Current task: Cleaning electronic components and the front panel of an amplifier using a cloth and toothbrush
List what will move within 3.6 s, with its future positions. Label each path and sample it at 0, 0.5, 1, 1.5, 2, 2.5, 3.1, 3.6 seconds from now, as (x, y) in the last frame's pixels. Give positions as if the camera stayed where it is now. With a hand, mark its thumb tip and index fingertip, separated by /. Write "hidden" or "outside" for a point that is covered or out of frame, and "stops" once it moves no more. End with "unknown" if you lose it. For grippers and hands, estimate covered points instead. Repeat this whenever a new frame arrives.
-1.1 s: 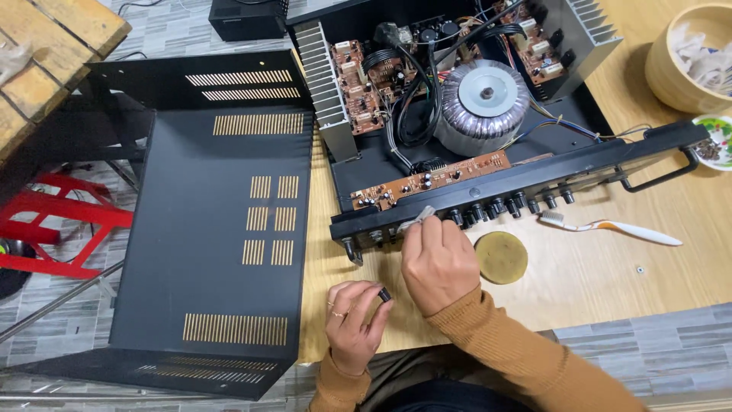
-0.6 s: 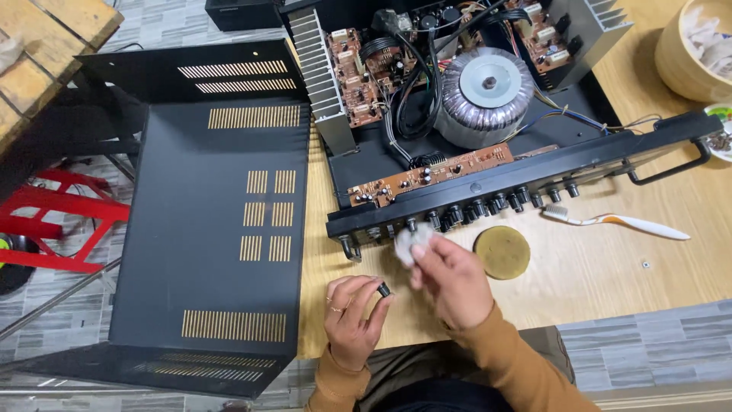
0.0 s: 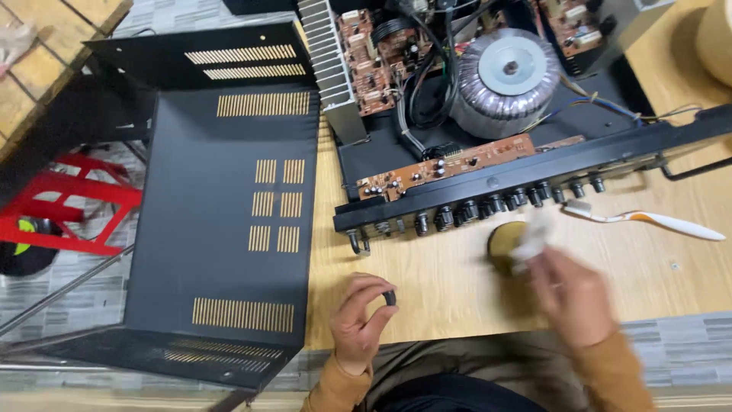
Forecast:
small gray cloth: (533, 238) (561, 225) stops
black control knob: (390, 298) (425, 319) (440, 312) (447, 294) (433, 295) (418, 267) (429, 253) (428, 248)
left hand: (398, 304)/(392, 288) (428, 322)/(427, 308) (435, 324)/(406, 297) (373, 318)/(379, 320) (358, 302)/(364, 295) (349, 262)/(338, 247) (383, 233)/(357, 205) (381, 241)/(349, 206)
right hand: (528, 268)/(528, 263) (584, 246)/(615, 223) (439, 322)/(430, 302) (452, 303)/(430, 281) (432, 301)/(422, 285) (428, 274)/(418, 273) (437, 260)/(431, 260) (437, 250)/(426, 256)

